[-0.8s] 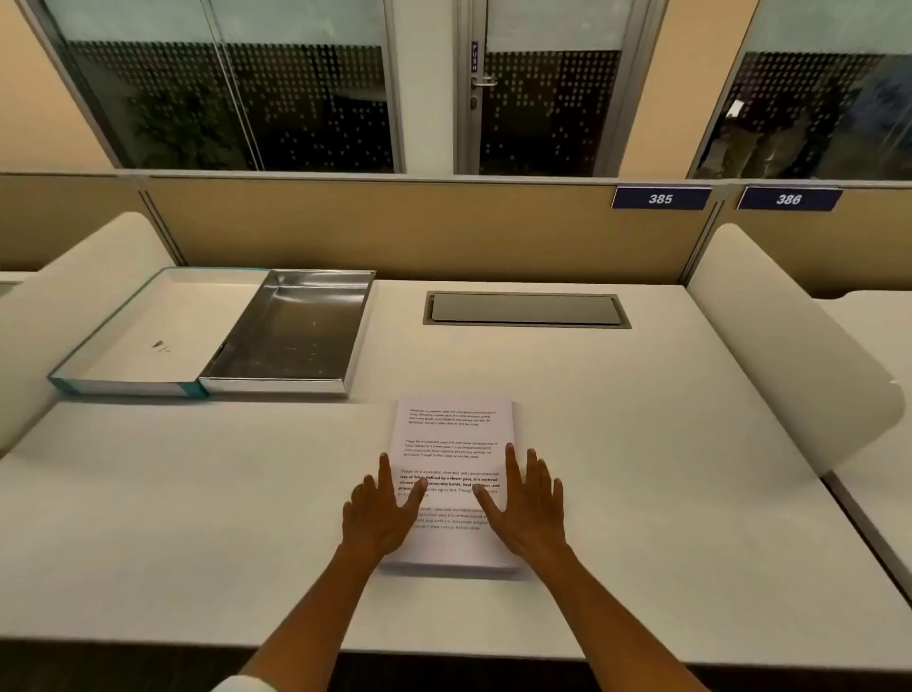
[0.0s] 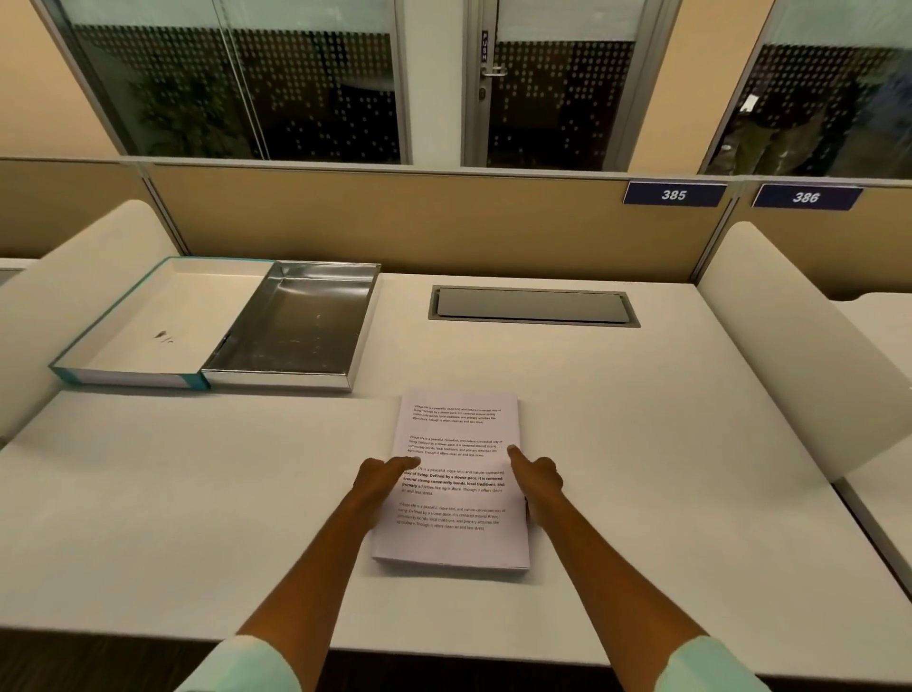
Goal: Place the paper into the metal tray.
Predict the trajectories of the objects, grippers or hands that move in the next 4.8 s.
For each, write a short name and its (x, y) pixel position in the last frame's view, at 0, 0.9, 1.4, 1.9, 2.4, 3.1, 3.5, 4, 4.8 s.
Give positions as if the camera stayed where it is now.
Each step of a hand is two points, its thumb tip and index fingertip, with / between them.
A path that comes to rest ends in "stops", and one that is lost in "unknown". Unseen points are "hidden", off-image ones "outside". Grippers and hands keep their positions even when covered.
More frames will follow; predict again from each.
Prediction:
stack of printed paper: (456, 475) (457, 468) (455, 465) (456, 469) (421, 422) (296, 320) (289, 308) (302, 315) (294, 314)
left hand: (421, 461)/(408, 470) (431, 450)/(404, 457) (424, 473)/(403, 458) (409, 473)/(395, 469) (372, 423)/(364, 420) (253, 317)/(247, 319) (249, 302)/(247, 306) (263, 312)/(262, 314) (253, 365)/(255, 321)
right hand: (509, 447)/(522, 470) (498, 447)/(503, 461) (494, 441)/(507, 450) (505, 467)/(522, 460) (474, 416)/(480, 413) (340, 315)/(350, 314) (326, 301)/(337, 303) (337, 309)/(348, 313) (309, 351)/(343, 328)

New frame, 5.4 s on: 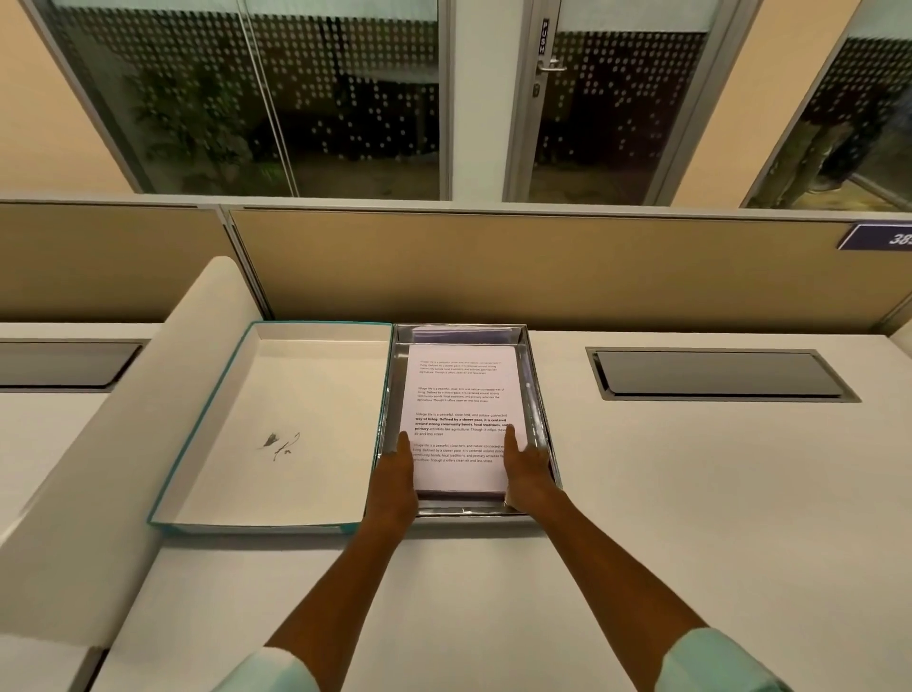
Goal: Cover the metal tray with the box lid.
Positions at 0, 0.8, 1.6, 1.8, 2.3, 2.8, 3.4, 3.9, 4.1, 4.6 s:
teal and white box lid: (289, 422) (289, 422) (287, 422) (285, 410) (372, 342) (447, 385) (463, 391) (464, 404) (464, 409) (463, 412)
left hand: (403, 484)/(403, 437) (296, 437)/(288, 431) (279, 508)/(284, 515) (286, 498)/(276, 492) (366, 470)/(332, 451) (426, 503)/(427, 458) (456, 506)/(428, 465) (386, 483)/(377, 475) (384, 493)/(376, 485) (439, 470)/(406, 420)
right hand: (488, 443)/(514, 424) (394, 494)/(399, 426) (348, 521)/(334, 514) (339, 520)/(334, 496) (449, 350)/(465, 331) (520, 383)/(545, 377) (523, 455)/(554, 428) (529, 475)/(558, 444) (528, 484)/(559, 454) (491, 462)/(519, 414)

